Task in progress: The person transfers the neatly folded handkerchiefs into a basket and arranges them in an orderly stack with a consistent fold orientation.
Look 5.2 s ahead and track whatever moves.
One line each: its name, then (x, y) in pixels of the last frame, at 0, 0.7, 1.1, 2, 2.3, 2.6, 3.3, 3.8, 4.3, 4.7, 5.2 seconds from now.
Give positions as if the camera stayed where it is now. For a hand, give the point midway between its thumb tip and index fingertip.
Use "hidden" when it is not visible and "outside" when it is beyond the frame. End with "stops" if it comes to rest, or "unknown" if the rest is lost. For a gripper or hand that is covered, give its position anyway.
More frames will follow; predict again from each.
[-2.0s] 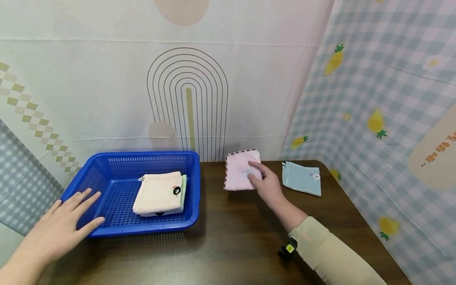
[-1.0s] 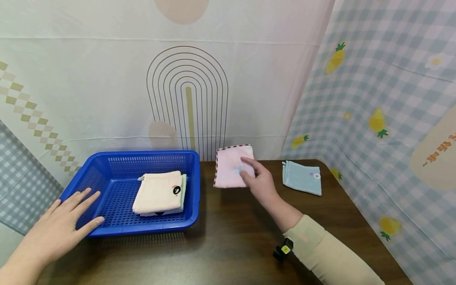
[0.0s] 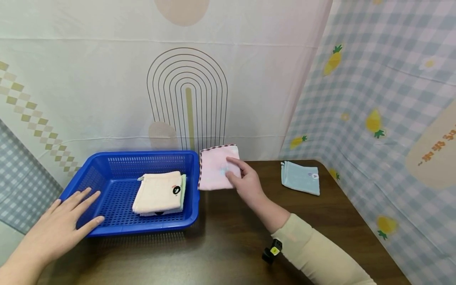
pink handkerchief with striped edge: (219, 168) (205, 171) (198, 174) (182, 175) (176, 176) (170, 177) (162, 178) (156, 179) (153, 185) (153, 187) (155, 189)
right hand: (228, 165) (214, 169) (207, 170) (190, 171) (185, 172) (179, 172) (170, 173) (163, 174) (162, 179) (165, 182) (163, 184)

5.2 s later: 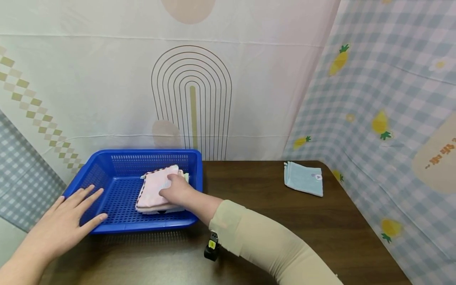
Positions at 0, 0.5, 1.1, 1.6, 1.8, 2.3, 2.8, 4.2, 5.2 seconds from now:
right hand: (166, 183) (165, 185) (167, 182) (174, 173) (177, 172) (187, 175) unknown

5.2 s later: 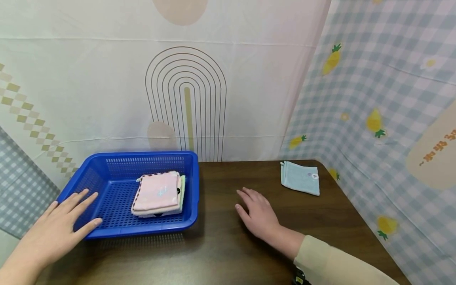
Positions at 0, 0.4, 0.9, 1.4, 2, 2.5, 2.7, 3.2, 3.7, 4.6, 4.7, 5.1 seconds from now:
right hand: (238, 198) (243, 198) (252, 198) (260, 197) (271, 194) (276, 191) (279, 190) (286, 186) (295, 181) (301, 175) (302, 175) (305, 173)

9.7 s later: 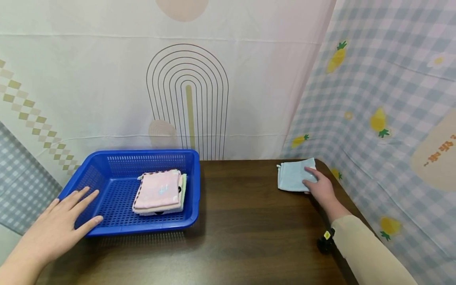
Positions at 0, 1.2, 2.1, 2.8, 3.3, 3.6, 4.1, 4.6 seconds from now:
light blue handkerchief: (296, 176) (289, 177) (277, 178) (265, 176) (260, 174) (258, 172) (251, 169) (242, 168)
right hand: (305, 173) (298, 174) (287, 174) (276, 174) (272, 170) (270, 168) (263, 166) (254, 165)

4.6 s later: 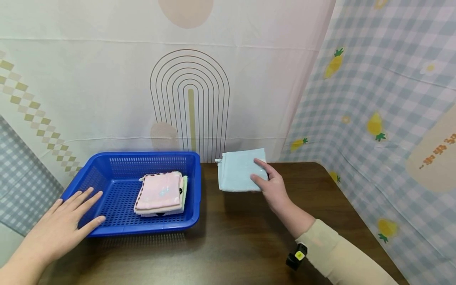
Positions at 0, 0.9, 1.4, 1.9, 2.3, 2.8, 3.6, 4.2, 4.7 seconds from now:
light blue handkerchief: (242, 170) (219, 171) (204, 172) (192, 174) (183, 174) (172, 176) (158, 179) (154, 179) (153, 183)
right hand: (254, 167) (232, 167) (218, 168) (205, 168) (195, 169) (183, 171) (168, 172) (163, 172) (165, 176)

